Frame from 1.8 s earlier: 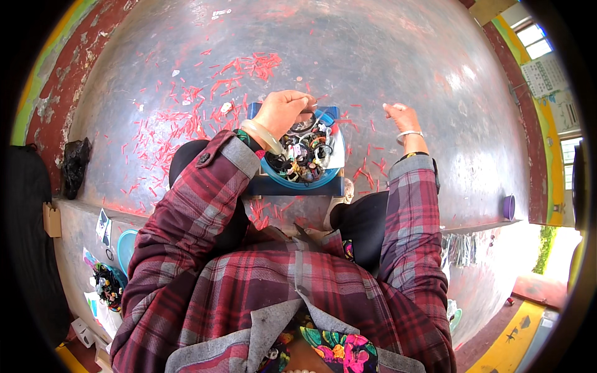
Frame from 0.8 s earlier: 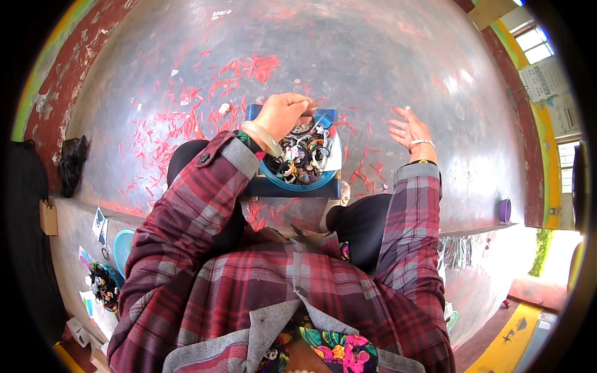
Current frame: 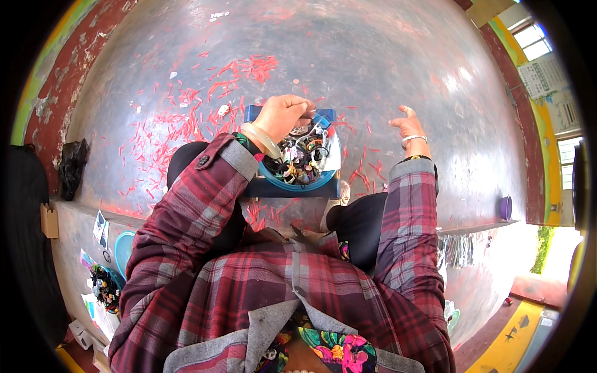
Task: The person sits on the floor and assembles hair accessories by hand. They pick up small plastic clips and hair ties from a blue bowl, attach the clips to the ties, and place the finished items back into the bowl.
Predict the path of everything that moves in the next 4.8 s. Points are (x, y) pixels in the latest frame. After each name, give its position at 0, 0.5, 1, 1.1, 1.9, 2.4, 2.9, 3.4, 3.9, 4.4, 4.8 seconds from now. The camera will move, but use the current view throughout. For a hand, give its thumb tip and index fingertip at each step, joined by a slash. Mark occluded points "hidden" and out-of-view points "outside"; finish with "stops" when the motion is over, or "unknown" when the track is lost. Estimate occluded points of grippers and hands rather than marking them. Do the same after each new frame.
black hair tie in clear wrapper: (300, 128) (300, 127) (300, 127) (300, 127) (302, 127) (302, 126) (311, 127) (316, 123) (318, 130) stops
right hand: (391, 119)/(399, 109) (401, 104)/(401, 104) (416, 96)/(397, 105) (415, 95)/(397, 104) (428, 102)/(414, 108) (424, 112)/(418, 121) (347, 104)/(344, 98) (331, 106)/(330, 106) (333, 111)/(329, 101) (338, 113)/(330, 107) (338, 113)/(329, 107)

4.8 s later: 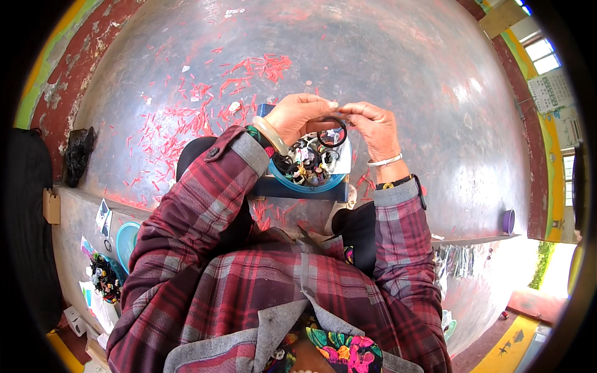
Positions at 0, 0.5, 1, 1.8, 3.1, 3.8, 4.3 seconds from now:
black hair tie in clear wrapper: (332, 132) (326, 125) (330, 129) (329, 133) (333, 127) (336, 125) (326, 122)
right hand: (351, 117)/(343, 111) (353, 104)/(349, 94) (342, 110)/(340, 109) (336, 120)/(337, 120) (346, 110)/(344, 111) (351, 107)/(347, 111) (352, 105)/(351, 104)

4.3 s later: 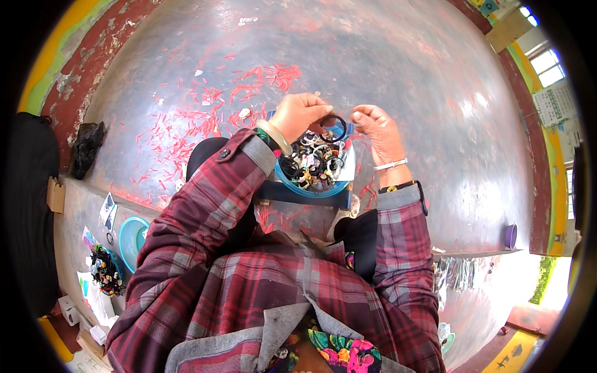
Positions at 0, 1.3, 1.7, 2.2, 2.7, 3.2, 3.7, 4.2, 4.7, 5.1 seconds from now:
black hair tie in clear wrapper: (332, 129) (141, 185) (148, 245) hidden hidden hidden hidden hidden hidden hidden
clear plastic bag with red strip: hidden hidden hidden hidden (346, 147) (348, 148) (354, 148) (354, 127) (337, 121) (335, 120)
left hand: (328, 106)/(332, 111) (130, 185)/(135, 178) (131, 240)/(133, 239) (131, 227)/(149, 236) (297, 368)/(319, 367) (294, 338)/(317, 346) (331, 330)/(344, 341) (326, 108)/(327, 108) (328, 123)/(332, 126) (325, 122)/(330, 124)
right hand: (357, 113)/(357, 112) (349, 117)/(346, 123) (342, 122)/(341, 129) (347, 123)/(345, 130) (357, 130)/(357, 137) (352, 158)/(362, 156) (360, 149)/(365, 151) (367, 127)/(363, 130) (345, 130)/(341, 130) (339, 130)/(335, 132)

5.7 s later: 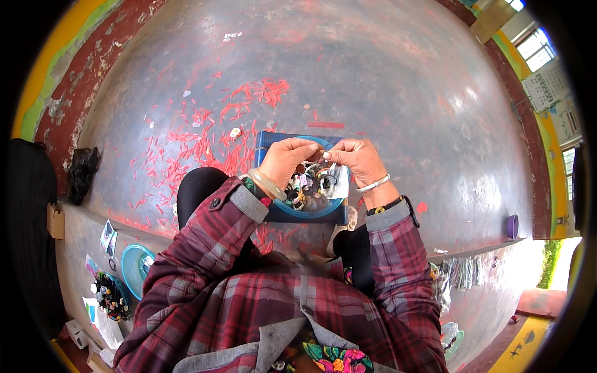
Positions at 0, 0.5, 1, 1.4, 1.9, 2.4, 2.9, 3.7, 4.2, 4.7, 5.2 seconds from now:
clear plastic bag with red strip: (325, 143) (324, 146) (322, 144) (320, 141) (318, 136) (315, 133) (317, 138) (322, 142) (324, 140) (327, 151) (338, 150)
left hand: (313, 145)/(319, 148) (315, 146)/(321, 146) (312, 144)/(315, 146) (311, 142)/(307, 145) (309, 140)/(309, 137) (315, 145)/(324, 143) (311, 140)/(320, 143) (316, 148)/(320, 150) (316, 148)/(315, 150) (322, 158)/(320, 158) (321, 154)/(322, 154)
right hand: (328, 155)/(330, 156) (324, 159)/(331, 159) (324, 156)/(327, 156) (324, 155)/(323, 154) (328, 150)/(332, 148) (325, 154)/(329, 153) (335, 149)/(338, 146) (332, 155)/(333, 156) (344, 143)/(346, 140) (333, 156)/(333, 145) (343, 144)/(340, 147)

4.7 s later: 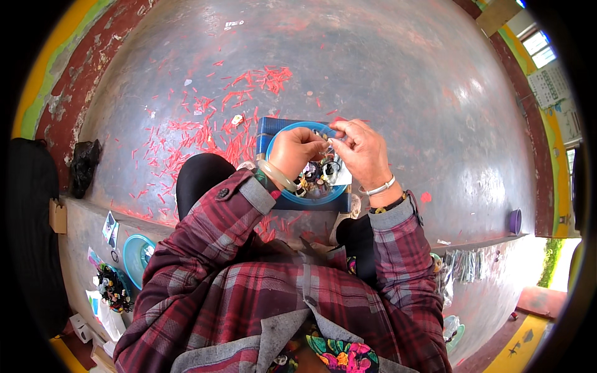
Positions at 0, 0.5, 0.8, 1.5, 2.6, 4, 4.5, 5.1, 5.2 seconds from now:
clear plastic bag with red strip: (330, 136) (341, 135) (343, 138) (340, 141) (335, 129) (304, 88) (303, 89) (307, 93) (313, 97)
left hand: (324, 143)/(323, 143) (324, 140)/(325, 139) (320, 134)/(326, 135) (325, 137)/(337, 133) (315, 127)/(319, 124) (293, 81)/(295, 84) (293, 84)/(295, 87) (296, 88)/(297, 94) (303, 93)/(301, 97)
right hand: (336, 141)/(335, 130) (346, 129)/(343, 132) (343, 138)/(337, 136) (348, 132)/(337, 143) (342, 138)/(338, 130) (323, 124)/(323, 120) (311, 131)/(312, 130) (351, 110)/(346, 106) (355, 108)/(352, 102)

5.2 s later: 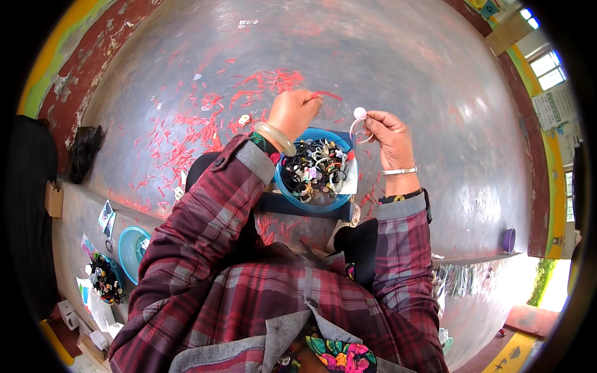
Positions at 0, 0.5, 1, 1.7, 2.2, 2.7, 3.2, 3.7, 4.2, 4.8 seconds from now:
clear plastic bag with red strip: (327, 106) (335, 135) (333, 140) (335, 147) (337, 145) (333, 146) (337, 132) stops
pale pink hair tie with round charm: (361, 127) (343, 132) (339, 135) (340, 142) (340, 140) (338, 143) (345, 126) (346, 133) (342, 133) (343, 126)
left hand: (318, 101)/(316, 105) (331, 127)/(327, 128) (331, 135)/(328, 136) (335, 139)/(332, 140) (332, 139)/(329, 140) (335, 139)/(333, 140) (331, 123)/(337, 126) (334, 131)/(341, 131) (334, 129)/(344, 131) (330, 124)/(339, 128)
right hand: (369, 121)/(366, 115) (354, 134)/(352, 131) (346, 140)/(343, 136) (347, 142)/(342, 139) (344, 139)/(340, 134) (345, 143)/(340, 140) (350, 126)/(355, 106) (355, 128)/(355, 123) (352, 134)/(352, 129) (355, 139)/(348, 131)

